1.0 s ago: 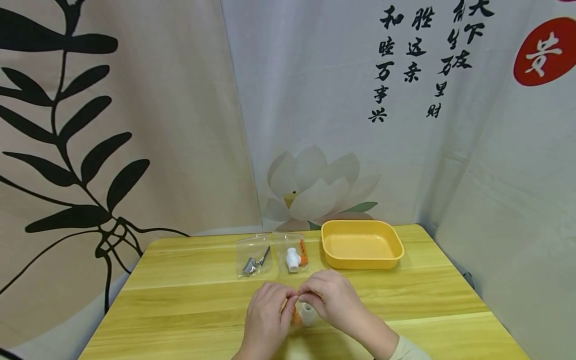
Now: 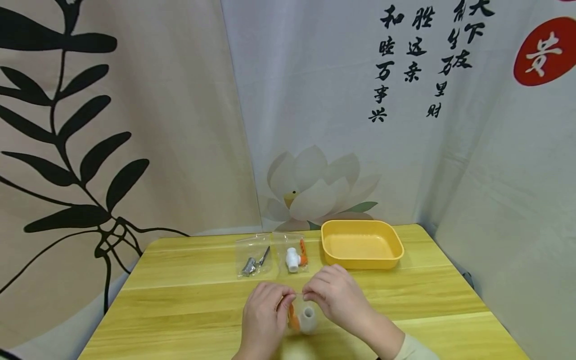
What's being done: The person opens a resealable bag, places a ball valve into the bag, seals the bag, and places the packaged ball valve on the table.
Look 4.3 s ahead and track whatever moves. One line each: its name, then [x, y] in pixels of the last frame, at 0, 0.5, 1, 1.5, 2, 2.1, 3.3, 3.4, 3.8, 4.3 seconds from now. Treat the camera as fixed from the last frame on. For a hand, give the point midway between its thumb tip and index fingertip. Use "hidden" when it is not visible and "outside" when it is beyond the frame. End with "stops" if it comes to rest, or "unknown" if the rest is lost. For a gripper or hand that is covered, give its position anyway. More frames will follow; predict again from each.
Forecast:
right hand: [297, 296] [299, 294] [298, 297] [298, 298] [299, 298] [299, 298] [306, 296] [308, 295] [314, 293] [317, 294]

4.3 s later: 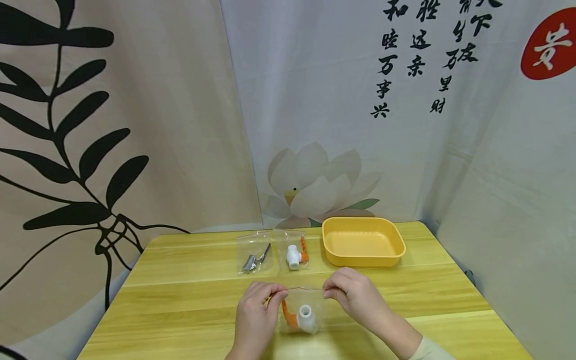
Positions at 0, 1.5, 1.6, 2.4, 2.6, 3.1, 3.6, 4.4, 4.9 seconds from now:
left hand: [281, 292] [292, 298] [294, 299] [296, 299] [296, 300] [298, 300] [295, 297] [288, 296] [287, 297]
right hand: [317, 293] [301, 300] [301, 300] [298, 302] [298, 300] [301, 304] [305, 300] [318, 298] [318, 300]

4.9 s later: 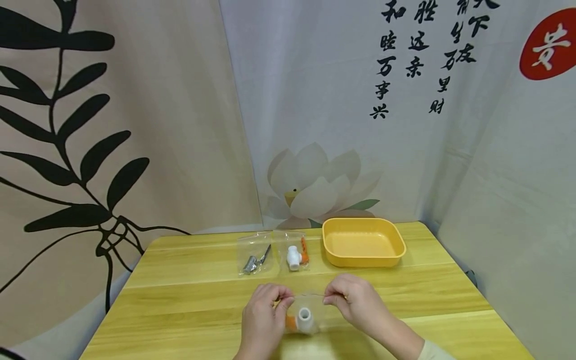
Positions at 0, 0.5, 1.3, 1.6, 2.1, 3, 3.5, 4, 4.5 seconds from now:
left hand: [287, 297] [289, 298] [292, 301] [294, 302] [295, 302] [298, 305] [300, 304] [295, 306] [288, 305]
right hand: [318, 300] [313, 302] [310, 304] [312, 304] [307, 304] [308, 308] [301, 308] [307, 310] [318, 306]

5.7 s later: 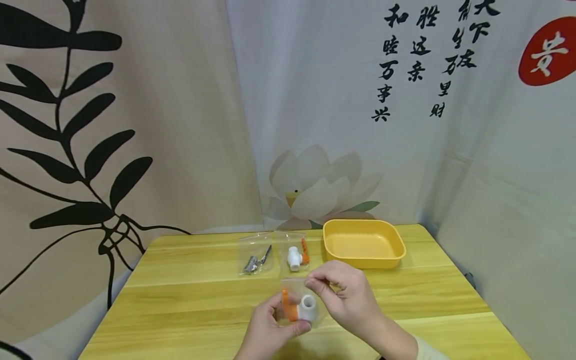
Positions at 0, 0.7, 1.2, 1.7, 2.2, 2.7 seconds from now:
clear zip bag with white and orange ball valve: [301, 305] [283, 294] [215, 259] [222, 259] stops
left hand: [302, 312] [281, 305] [216, 266] [221, 262] [224, 264] [215, 262]
right hand: [301, 284] [315, 272] [339, 293] [364, 303] [374, 308] [374, 313]

